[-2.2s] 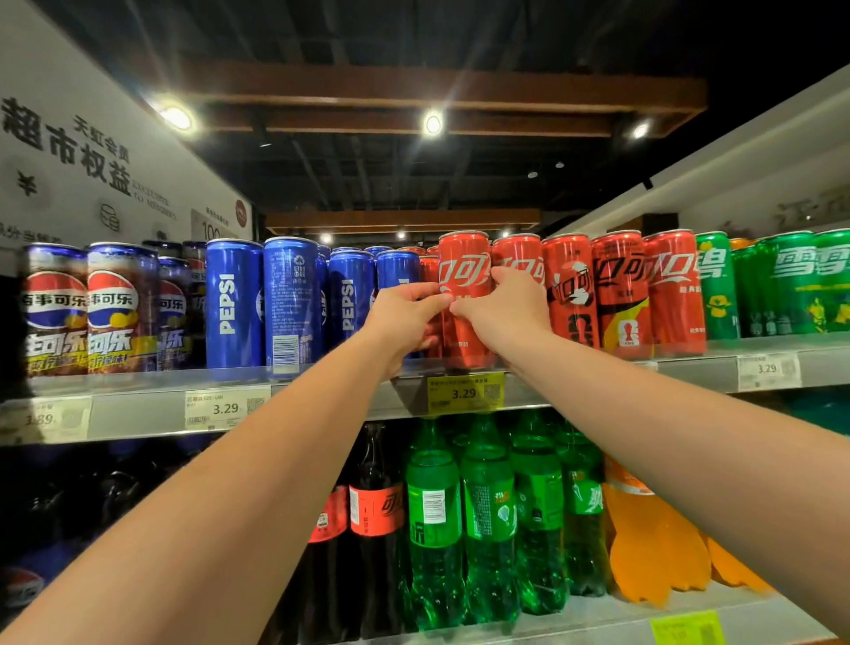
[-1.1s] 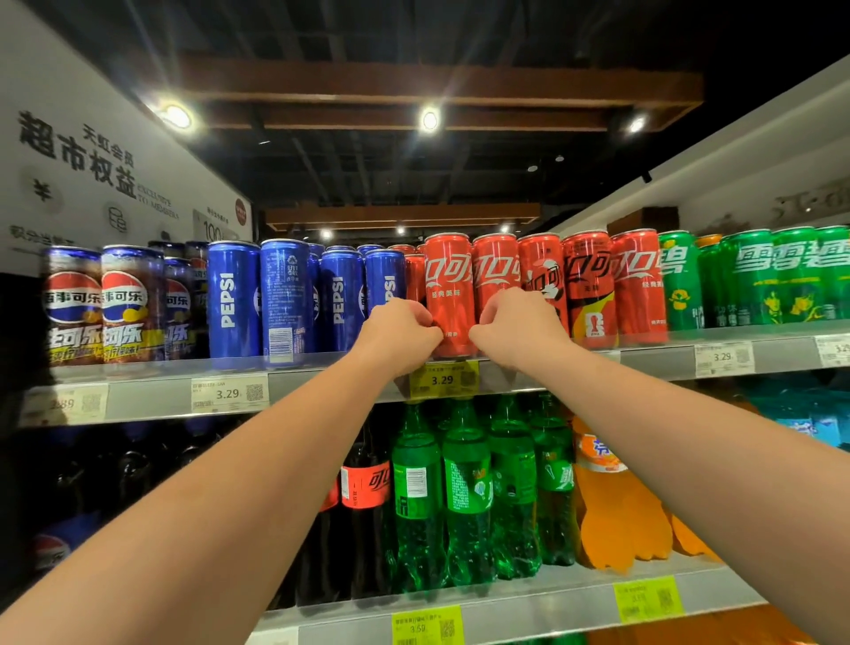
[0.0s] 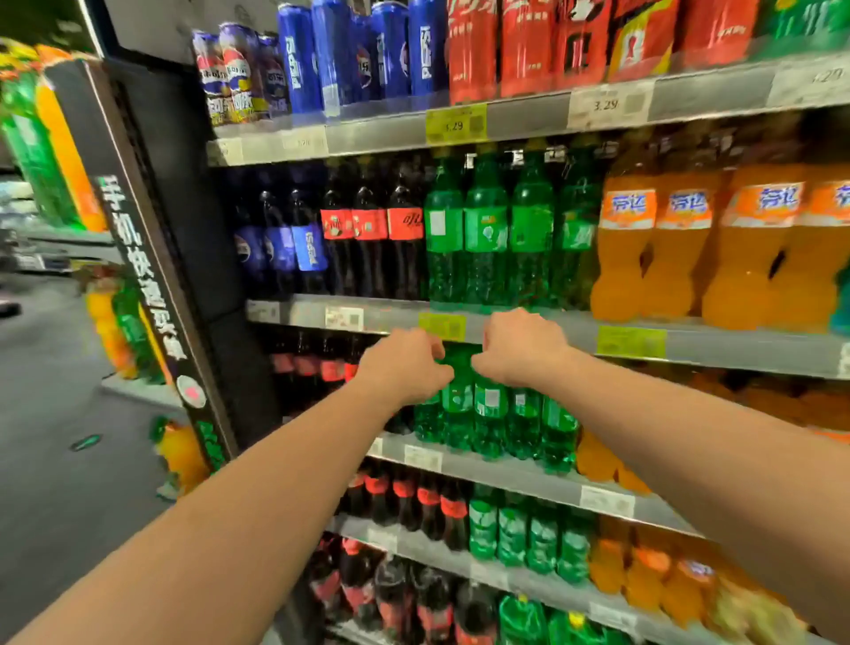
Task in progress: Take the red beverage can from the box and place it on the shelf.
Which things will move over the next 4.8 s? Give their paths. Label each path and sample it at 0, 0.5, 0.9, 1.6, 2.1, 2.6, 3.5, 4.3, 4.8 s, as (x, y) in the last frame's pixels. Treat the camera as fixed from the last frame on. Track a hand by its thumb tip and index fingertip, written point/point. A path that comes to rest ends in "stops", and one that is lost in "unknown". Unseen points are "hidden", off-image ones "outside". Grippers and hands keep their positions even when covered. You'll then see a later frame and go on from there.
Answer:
black and yellow Pepsi can: hidden outside outside outside outside outside outside (431, 528) (431, 403)
blue Pepsi can: hidden outside outside outside outside outside outside (385, 544) (375, 437)
left hand: (448, 369)/(443, 358) (443, 561)/(442, 559) outside/(435, 643) outside outside outside outside (407, 539)/(370, 501) (402, 396)/(370, 355)
right hand: (479, 355)/(489, 351) (468, 548)/(473, 548) outside/(462, 644) outside outside outside outside (421, 526)/(427, 478) (406, 378)/(405, 340)

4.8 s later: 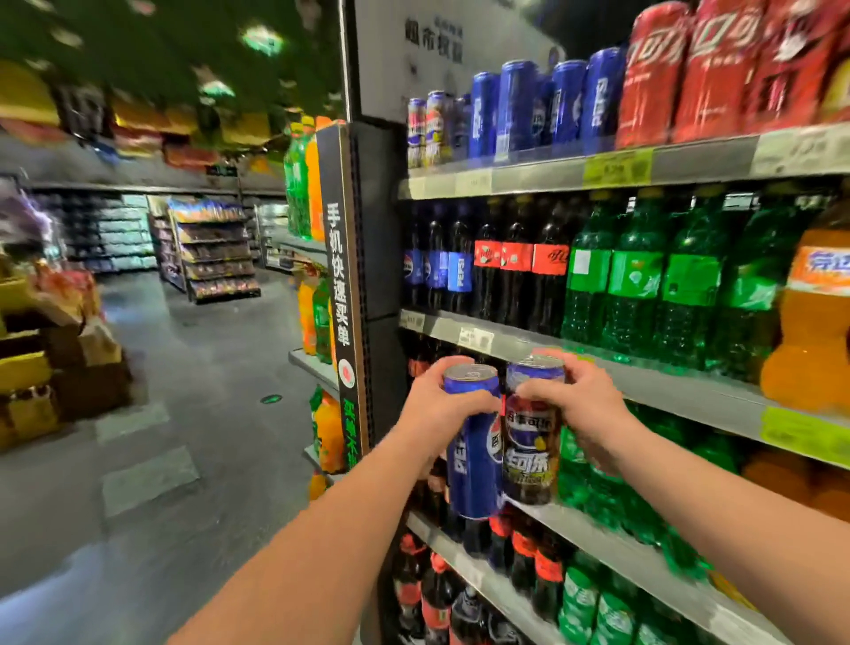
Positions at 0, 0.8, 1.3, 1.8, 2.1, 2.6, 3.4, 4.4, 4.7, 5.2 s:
black and yellow Pepsi can: (533, 430) (451, 249) (431, 193) (412, 125) (421, 104) (435, 111) (444, 121) (459, 132) stops
blue Pepsi can: (473, 442) (392, 272) (394, 227) (389, 184) (392, 169) (402, 164) (405, 164) (415, 164) (415, 153) (416, 124)
left hand: (502, 410)/(484, 370) (408, 214)/(396, 210) (402, 170)/(392, 167) (394, 134)/(387, 135) (396, 118)/(394, 119) (408, 115)/(406, 115) (412, 119)/(411, 118) (422, 120)/(427, 121) (417, 108)/(424, 110) (416, 67)/(441, 77)
right hand: (512, 399)/(520, 365) (421, 199)/(443, 193) (403, 147)/(424, 141) (382, 84)/(418, 81) (403, 65)/(425, 57) (419, 79)/(443, 68) (427, 99)/(447, 96) (442, 111)/(468, 96) (421, 67)/(431, 64) (414, 127)/(419, 126)

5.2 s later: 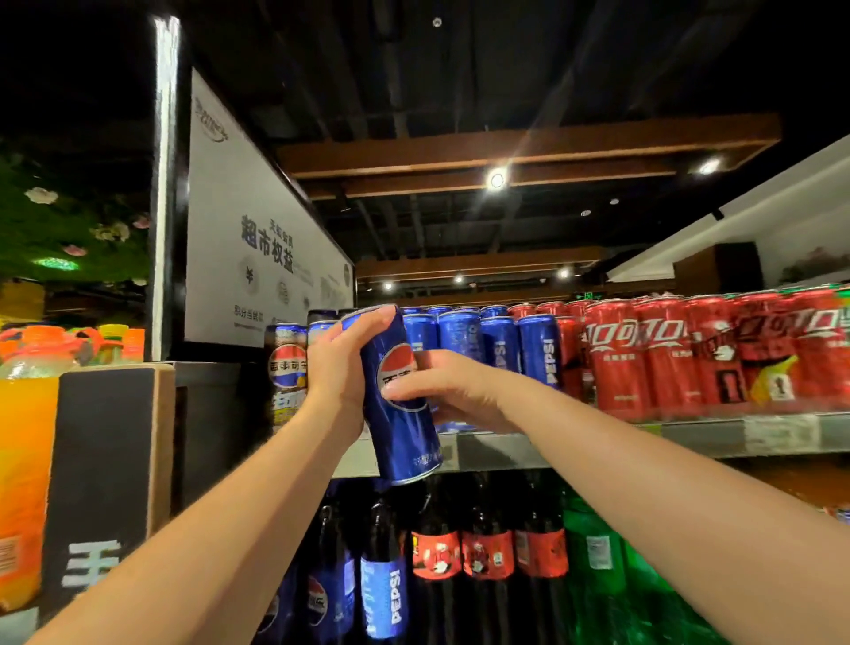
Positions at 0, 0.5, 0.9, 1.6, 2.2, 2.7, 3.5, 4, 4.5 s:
blue Pepsi can: (394, 395) (509, 359) (523, 337) (505, 364) stops
left hand: (403, 315)/(402, 322) (449, 284)/(501, 307) (452, 307)/(484, 328) (446, 338)/(479, 354) (491, 362)/(491, 377) (596, 524)/(566, 514) outside outside outside
right hand: (379, 397)/(371, 389) (498, 359)/(496, 347) (506, 329)/(522, 314) (490, 362)/(514, 347) (520, 379)/(536, 383) (636, 522)/(647, 516) outside outside outside

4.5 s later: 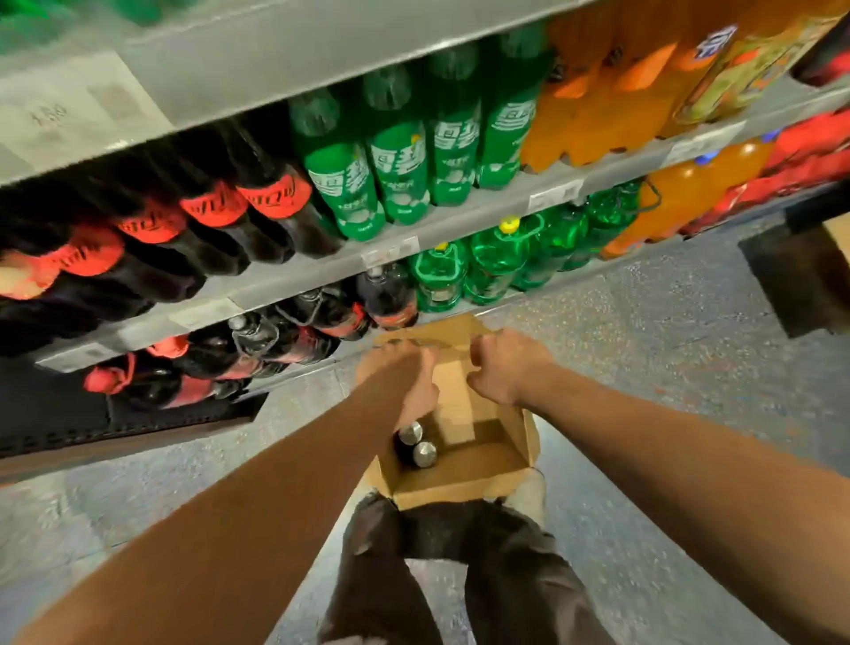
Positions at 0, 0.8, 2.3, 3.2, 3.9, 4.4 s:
blue Pepsi can: (410, 434) (417, 443) (457, 400) (61, 450) hidden hidden
green Sprite can: (425, 455) (425, 447) (501, 392) hidden hidden hidden
left hand: (427, 380)/(438, 357) (408, 443)/(424, 421) (445, 424)/(458, 382) unknown
right hand: (472, 373)/(475, 361) (416, 460)/(436, 438) (510, 413)/(497, 374) unknown

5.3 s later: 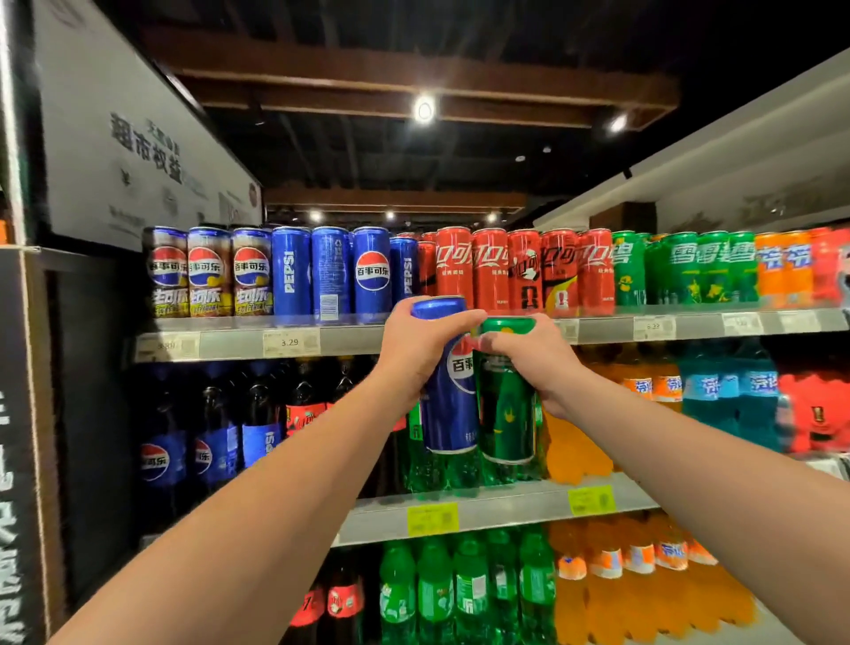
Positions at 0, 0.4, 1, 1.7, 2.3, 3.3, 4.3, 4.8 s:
blue Pepsi can: (446, 376) (434, 299) (407, 245) (414, 269) (419, 281) (416, 265) (417, 274) (417, 274)
green Sprite can: (507, 391) (520, 325) (480, 296) (479, 311) (468, 320) (491, 298) (563, 305) (651, 298)
left hand: (488, 316)/(453, 308) (477, 239)/(445, 230) (440, 191)/(410, 168) (441, 218)/(416, 205) (439, 230)/(417, 222) (450, 259)/(464, 265) (583, 316)/(556, 294) (646, 306)/(648, 296)
right hand: (465, 341)/(488, 325) (482, 288)/(488, 276) (450, 251)/(471, 239) (448, 272)/(464, 258) (441, 280)/(460, 268) (466, 256)/(474, 256) (554, 283)/(559, 274) (646, 276)/(652, 273)

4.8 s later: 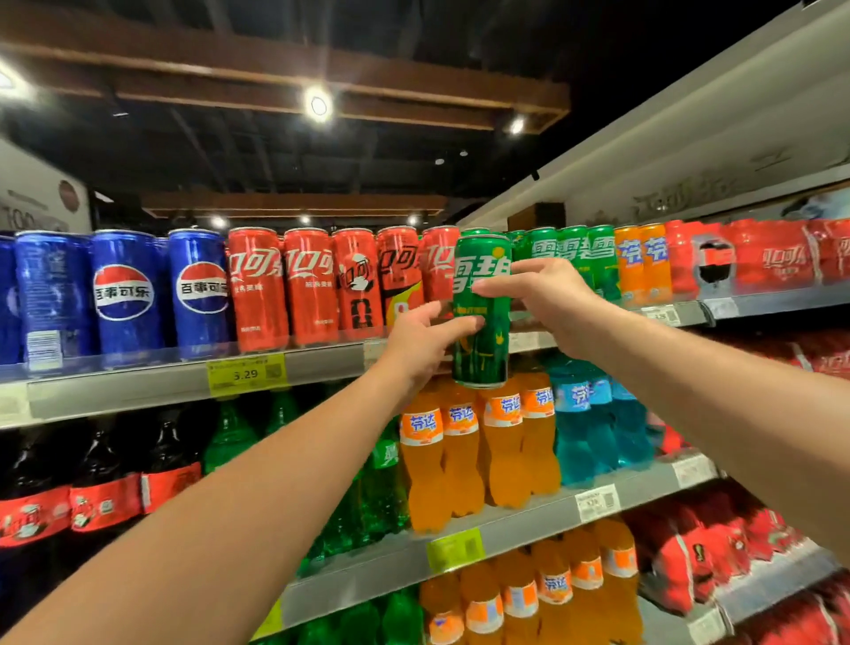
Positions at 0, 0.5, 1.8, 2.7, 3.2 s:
green Sprite can: (481, 311) (552, 253) (515, 267) (519, 272) (519, 273)
left hand: (478, 322)/(478, 308) (555, 263)/(540, 244) (526, 272)/(507, 272) (513, 274)/(502, 276) (527, 278)/(506, 275)
right hand: (469, 284)/(479, 279) (543, 236)/(540, 228) (515, 256)/(522, 235) (518, 266)/(539, 266) (515, 263)/(538, 266)

